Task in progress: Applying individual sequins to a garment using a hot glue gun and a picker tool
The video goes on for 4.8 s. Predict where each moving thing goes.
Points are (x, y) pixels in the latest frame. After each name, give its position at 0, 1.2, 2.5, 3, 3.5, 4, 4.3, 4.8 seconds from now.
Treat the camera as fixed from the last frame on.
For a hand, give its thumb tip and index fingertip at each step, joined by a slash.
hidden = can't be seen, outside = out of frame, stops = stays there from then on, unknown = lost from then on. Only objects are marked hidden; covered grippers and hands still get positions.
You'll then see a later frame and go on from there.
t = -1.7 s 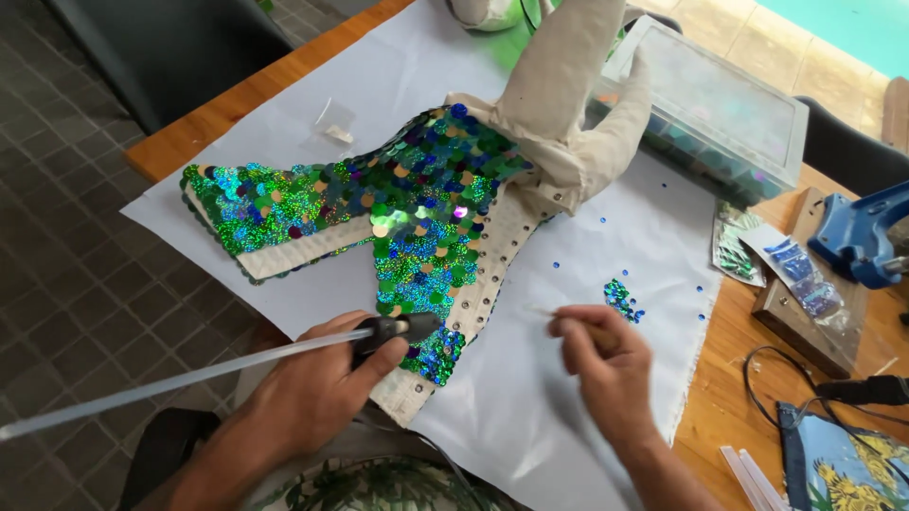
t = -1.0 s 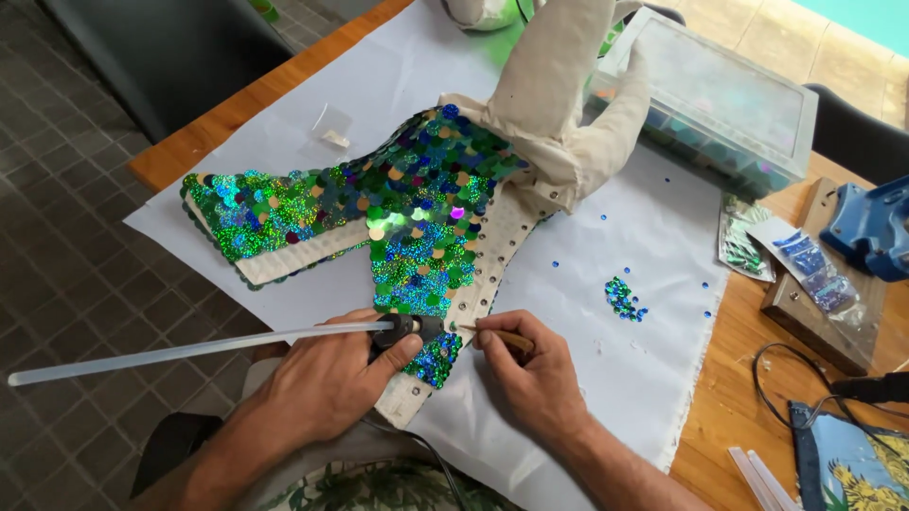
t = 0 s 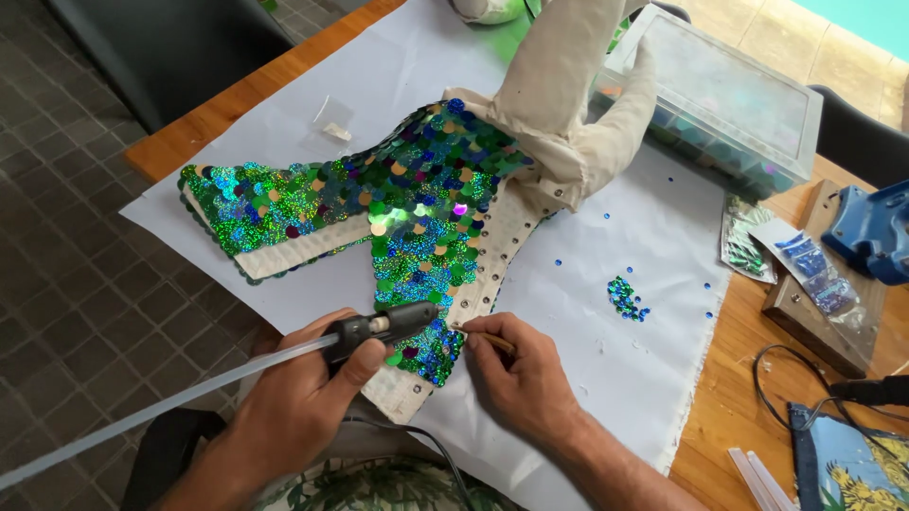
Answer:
black hot glue gun: (378, 329) (359, 339) (359, 340) (357, 340) (357, 339) (361, 335) (368, 340) (357, 339)
thin wooden sequin picker tool: (486, 336) (462, 345) (450, 352) (456, 346) (459, 343) (482, 331) (497, 338) (480, 340)
left hand: (377, 343)/(368, 364) (350, 353)/(374, 355) (349, 354)/(373, 350) (347, 355)/(373, 360) (348, 354)/(374, 357) (354, 350)/(380, 344) (366, 350)/(370, 369) (345, 359)/(364, 326)
right hand: (472, 338)/(463, 337) (465, 351)/(456, 345) (457, 360)/(454, 349) (463, 352)/(458, 330) (468, 352)/(460, 333) (493, 336)/(490, 351) (503, 341)/(502, 360) (581, 304)/(584, 337)

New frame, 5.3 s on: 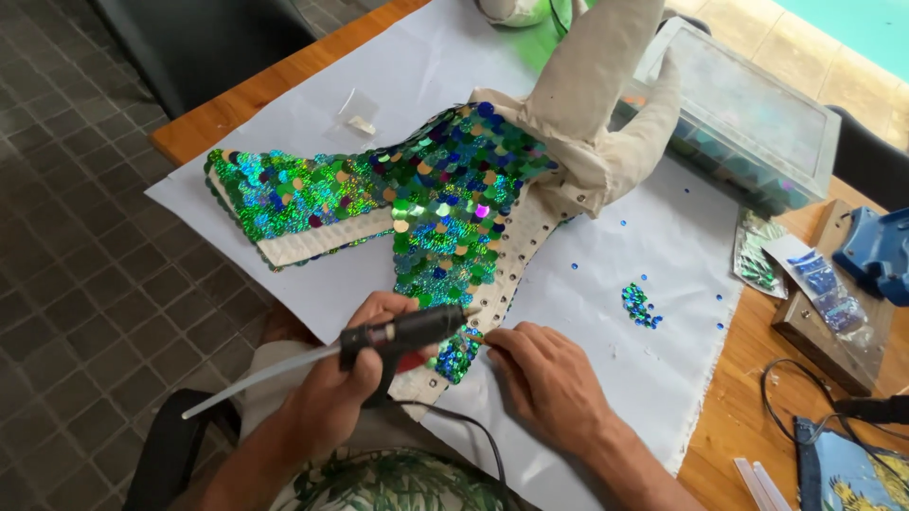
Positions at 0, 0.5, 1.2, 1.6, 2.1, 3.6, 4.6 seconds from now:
black hot glue gun: (398, 338) (404, 323) stops
left hand: (372, 353)/(419, 320) (379, 336)/(421, 317) stops
right hand: (490, 354)/(485, 341) (488, 354)/(487, 343) (491, 347)/(488, 319) (499, 347)/(490, 330) (498, 332)/(499, 320) (491, 340)/(484, 329) (494, 344)/(486, 328)

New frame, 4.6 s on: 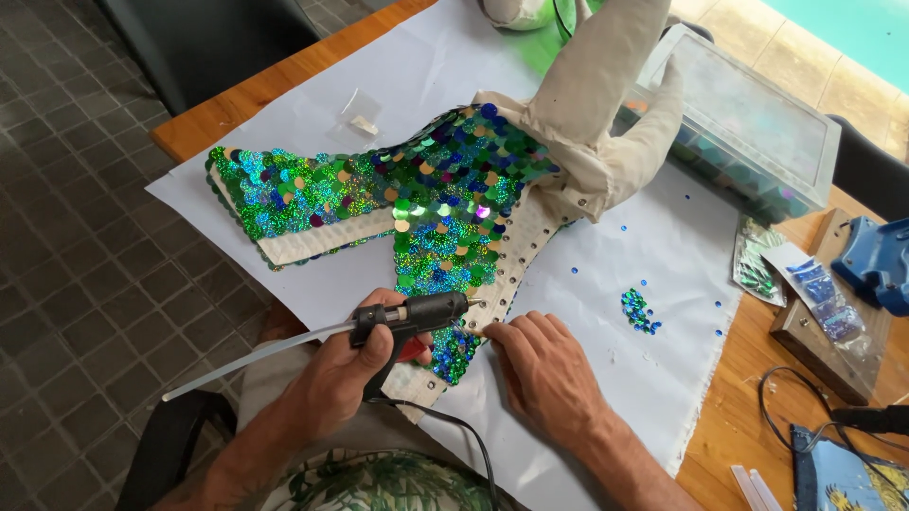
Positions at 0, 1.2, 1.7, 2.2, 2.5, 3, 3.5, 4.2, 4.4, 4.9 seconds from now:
black hot glue gun: (403, 319) (405, 318) (405, 319) (405, 318) (406, 318) (405, 319) (404, 318) (405, 318) (404, 318) (376, 305)
left hand: (383, 333)/(418, 318) (384, 330)/(414, 311) (383, 332)/(415, 314) (384, 331)/(415, 315) (385, 332)/(414, 311) (383, 332)/(414, 309) (382, 331)/(414, 307) (384, 331)/(414, 312) (383, 332)/(412, 311) (347, 321)/(403, 305)
right hand: (493, 346)/(486, 330) (487, 348)/(481, 341) (498, 348)/(482, 329) (503, 337)/(495, 319) (485, 348)/(480, 335) (490, 347)/(484, 335) (482, 350)/(479, 338) (486, 347)/(485, 336) (479, 347)/(486, 345) (460, 330)/(456, 327)

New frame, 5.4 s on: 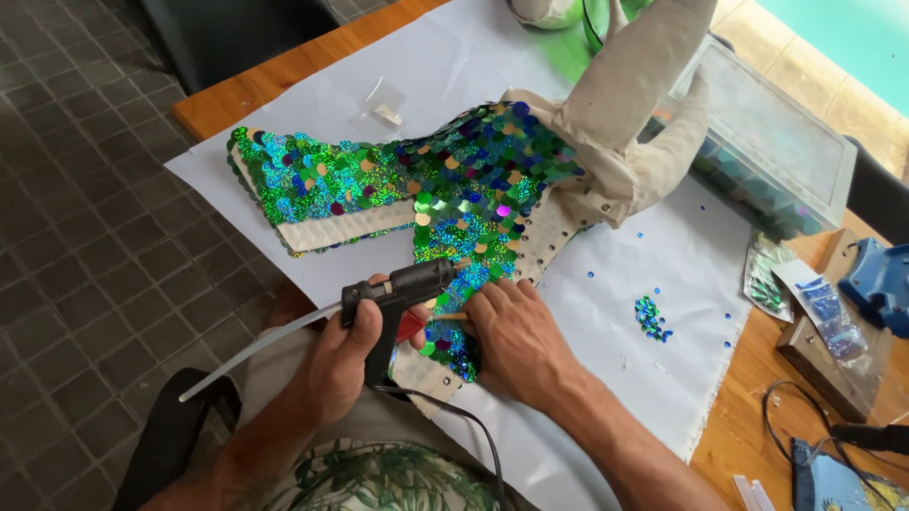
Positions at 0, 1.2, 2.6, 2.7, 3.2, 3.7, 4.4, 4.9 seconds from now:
black hot glue gun: (393, 295) (407, 300) (441, 302) (443, 302) (438, 298) (432, 304) (432, 316) (434, 316)
thin wooden sequin picker tool: (454, 317) (726, 293) (505, 311) (506, 311) (515, 304) (559, 302) (570, 305) (536, 304)
left hand: (370, 307)/(419, 295) (385, 313)/(430, 297) (422, 307)/(450, 299) (423, 308)/(452, 298) (427, 302)/(454, 308) (411, 311)/(444, 302) (411, 329)/(441, 308) (410, 330)/(441, 304)
right hand: (467, 332)/(475, 327) (713, 301)/(694, 338) (515, 321)/(516, 316) (514, 322)/(518, 318) (531, 317)/(528, 316) (566, 313)/(559, 306) (572, 318)/(570, 298) (545, 328)/(543, 331)

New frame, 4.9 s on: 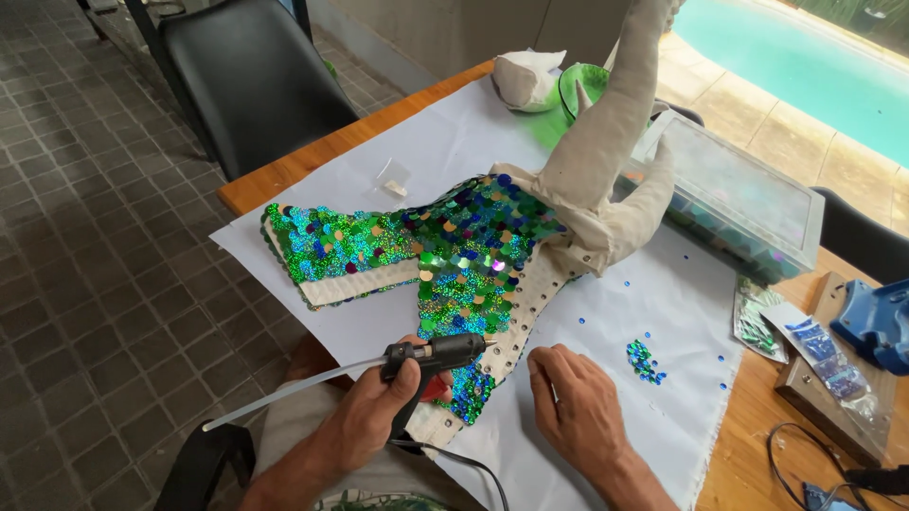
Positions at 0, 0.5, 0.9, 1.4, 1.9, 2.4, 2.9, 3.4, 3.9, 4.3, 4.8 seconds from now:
black hot glue gun: (432, 358) (433, 357) (429, 353) (431, 355) (416, 362) (419, 379) (421, 374) (415, 372) (415, 372) (411, 368) (425, 361)
thin wooden sequin picker tool: (527, 346) (492, 345) (491, 338) (512, 366) (540, 360) (539, 364) (545, 356) (539, 344) (532, 360) (526, 357) (621, 353)
left hand: (410, 368)/(440, 349) (416, 361)/(450, 356) (411, 357)/(441, 348) (415, 364)/(439, 364) (410, 387)/(440, 385) (430, 397)/(435, 402) (425, 391)/(433, 375) (422, 389)/(421, 384) (427, 388)/(426, 396) (419, 385)/(416, 388) (432, 379)/(423, 370)
right hand: (534, 367)/(533, 370) (497, 376)/(482, 355) (498, 374)/(483, 353) (519, 370)/(506, 345) (540, 363)/(531, 326) (532, 367)/(539, 346) (545, 360)/(541, 354) (545, 360)/(536, 331) (529, 363)/(526, 343) (526, 364)/(525, 355) (586, 360)/(584, 361)

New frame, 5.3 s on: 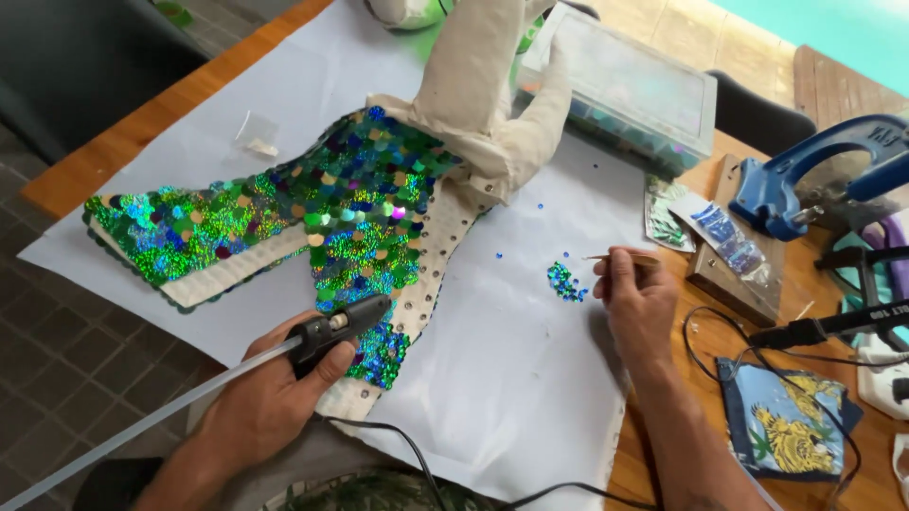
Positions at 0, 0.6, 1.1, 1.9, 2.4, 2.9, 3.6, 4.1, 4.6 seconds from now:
black hot glue gun: (337, 329) (343, 324) (348, 324) (351, 328) (329, 337) (312, 347) (293, 351) (305, 358) (288, 357)
thin wooden sequin picker tool: (619, 258) (534, 256) (532, 258) (536, 255) (543, 252) (530, 258) (524, 268) (510, 269) (506, 265)
left hand: (348, 346)/(351, 339) (352, 339)/(340, 345) (356, 339)/(320, 366) (364, 340)/(328, 369) (331, 358)/(330, 320) (317, 367)/(334, 335) (295, 373)/(329, 352) (308, 377)/(332, 340) (294, 374)/(326, 352)
right hand: (616, 253)/(608, 255) (527, 249)/(523, 255) (529, 251)/(522, 249) (532, 249)/(525, 248) (535, 248)/(531, 251) (523, 258)/(521, 258) (525, 276)/(522, 262) (517, 278)/(511, 268) (506, 275)/(505, 263)

